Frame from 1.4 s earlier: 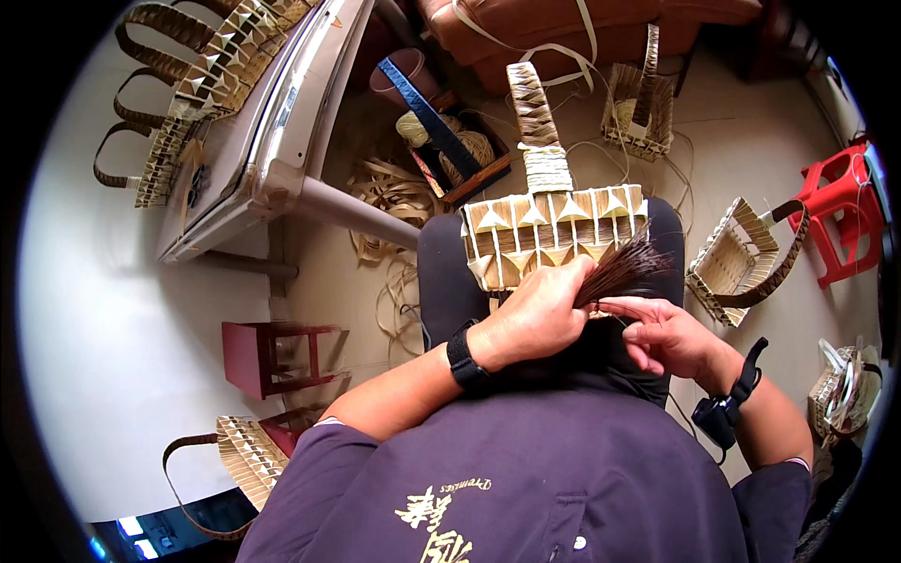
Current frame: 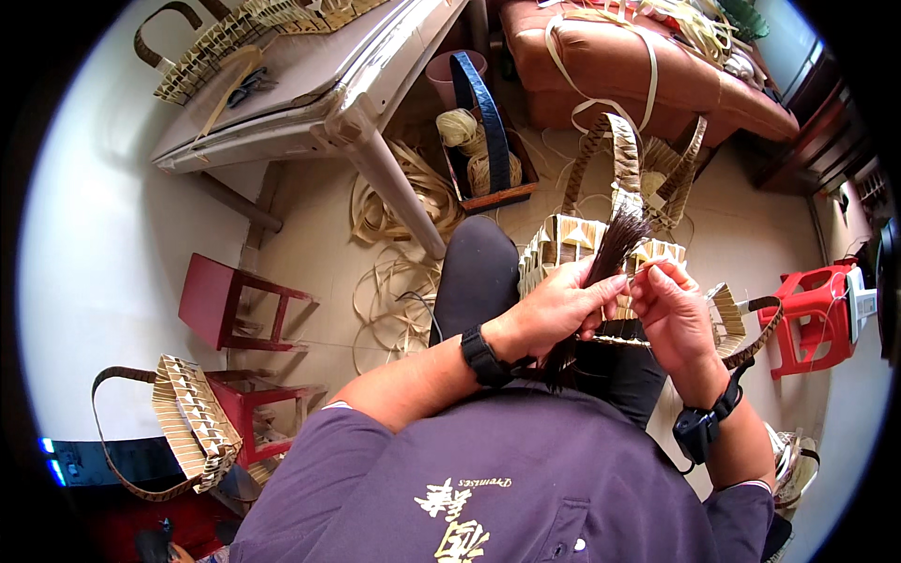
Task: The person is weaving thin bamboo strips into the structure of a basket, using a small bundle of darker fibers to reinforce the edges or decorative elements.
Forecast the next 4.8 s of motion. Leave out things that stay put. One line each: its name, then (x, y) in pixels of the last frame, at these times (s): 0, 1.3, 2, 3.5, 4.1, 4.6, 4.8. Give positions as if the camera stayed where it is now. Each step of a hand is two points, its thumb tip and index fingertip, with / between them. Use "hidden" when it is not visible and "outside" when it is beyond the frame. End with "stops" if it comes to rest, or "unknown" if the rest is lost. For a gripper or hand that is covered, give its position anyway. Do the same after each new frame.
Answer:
bundle of dark brown fibers: (598, 277) (591, 310) (591, 315) (583, 317) (581, 323) (599, 319) (594, 317)
left hand: (630, 289)/(632, 304) (593, 333)/(598, 329) (587, 345)/(594, 331) (592, 343)/(587, 329) (586, 350)/(581, 333) (599, 344)/(603, 326) (595, 342)/(594, 326)
right hand: (670, 274)/(660, 269) (631, 341)/(628, 336) (614, 348)/(605, 340) (604, 355)/(596, 347) (612, 369)/(592, 355) (619, 367)/(602, 341) (621, 362)/(608, 335)

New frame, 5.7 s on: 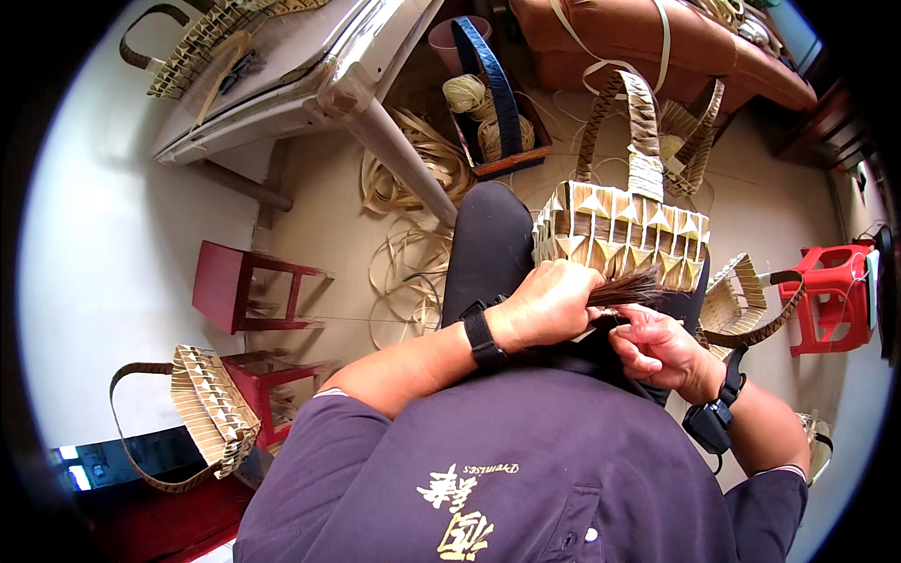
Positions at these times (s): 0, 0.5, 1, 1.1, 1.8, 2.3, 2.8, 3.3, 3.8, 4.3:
bundle of dark brown fibers: (600, 296) (591, 287) (579, 273) (582, 276) (607, 247) (587, 270) (598, 278) (577, 265) (578, 229) (591, 242)
left hand: (609, 325)/(608, 304) (593, 312)/(601, 283) (582, 306)/(581, 278) (585, 306)/(585, 276) (616, 274)/(619, 253) (603, 290)/(599, 295) (598, 302)/(606, 290) (603, 301)/(606, 288) (607, 256)/(621, 257) (630, 259)/(635, 259)
right hand: (630, 335)/(611, 314) (620, 334)/(603, 310) (620, 334)/(592, 301) (619, 336)/(592, 303) (638, 343)/(613, 310) (644, 347)/(621, 299) (647, 330)/(614, 302) (635, 334)/(605, 312) (653, 251)/(637, 247) (658, 235)/(645, 226)

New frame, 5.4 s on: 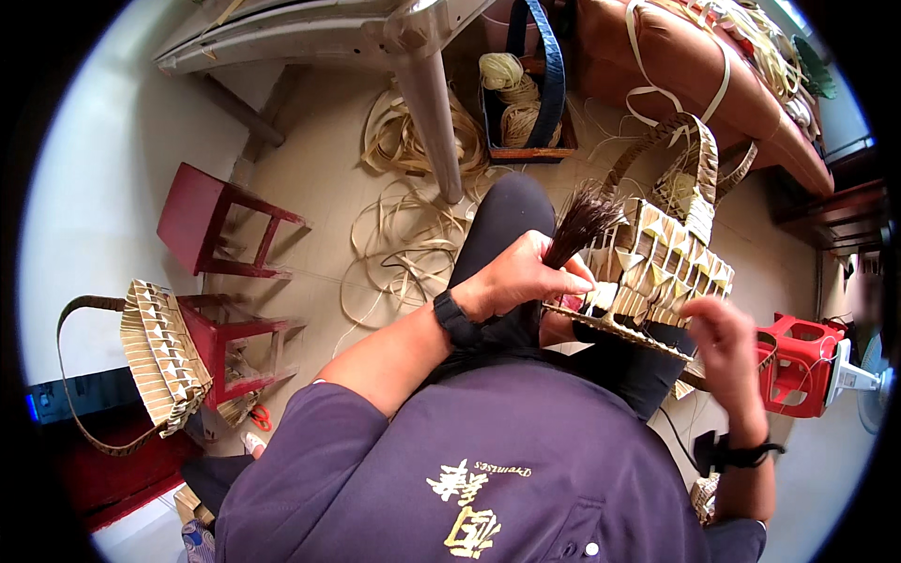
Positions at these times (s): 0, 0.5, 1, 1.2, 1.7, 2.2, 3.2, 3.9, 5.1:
bundle of dark brown fibers: (567, 242) (601, 284) (596, 288) (590, 284) (580, 314) (567, 283) (559, 264) (581, 270) (576, 273)
left hand: (602, 297)/(606, 296) (622, 322)/(617, 325) (617, 319)/(608, 322) (604, 319)/(602, 318) (586, 335)/(601, 315) (595, 323)/(591, 321) (601, 306)/(600, 313) (605, 317)/(607, 318) (602, 315)/(603, 316)
right hand: (713, 319)/(706, 316) (651, 323)/(646, 319) (642, 319)/(642, 321) (632, 317)/(631, 315) (622, 330)/(619, 314) (614, 329)/(611, 314) (611, 321)/(607, 316) (615, 321)/(622, 321) (625, 333)/(609, 319)

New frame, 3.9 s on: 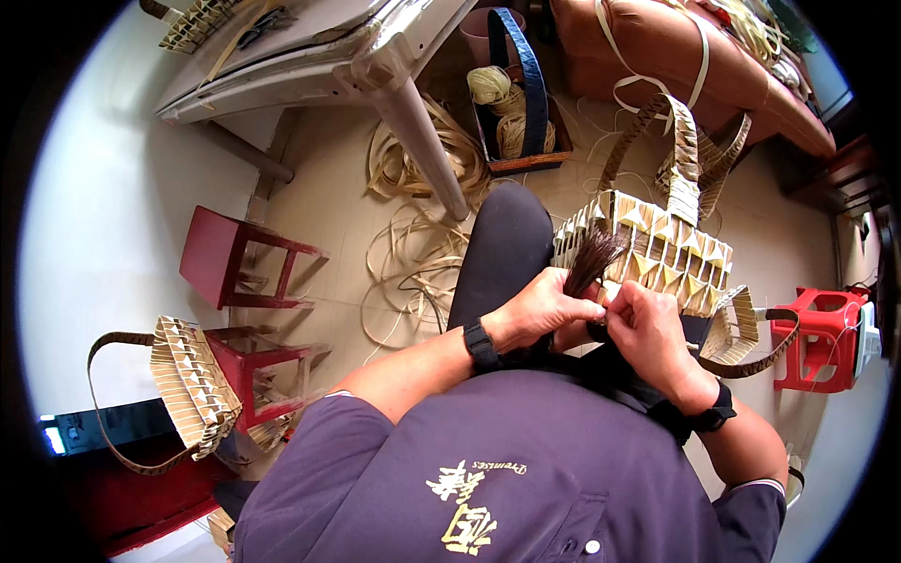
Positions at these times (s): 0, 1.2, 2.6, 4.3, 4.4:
woven basket with triangle pattern and white-wrapped handle: (645, 255) (645, 258) (642, 258) (690, 216) (687, 214)
bundle of dark brown fibers: (583, 272) (578, 275) (584, 287) (470, 156) (469, 148)
left hand: (612, 315)/(614, 316) (608, 313)/(611, 314) (600, 319)/(593, 318) (515, 158)/(523, 153) (515, 150)/(525, 144)
right hand: (623, 318)/(630, 317) (633, 329)/(616, 317) (621, 336)/(608, 330) (844, 244)/(823, 233) (842, 245)/(821, 233)

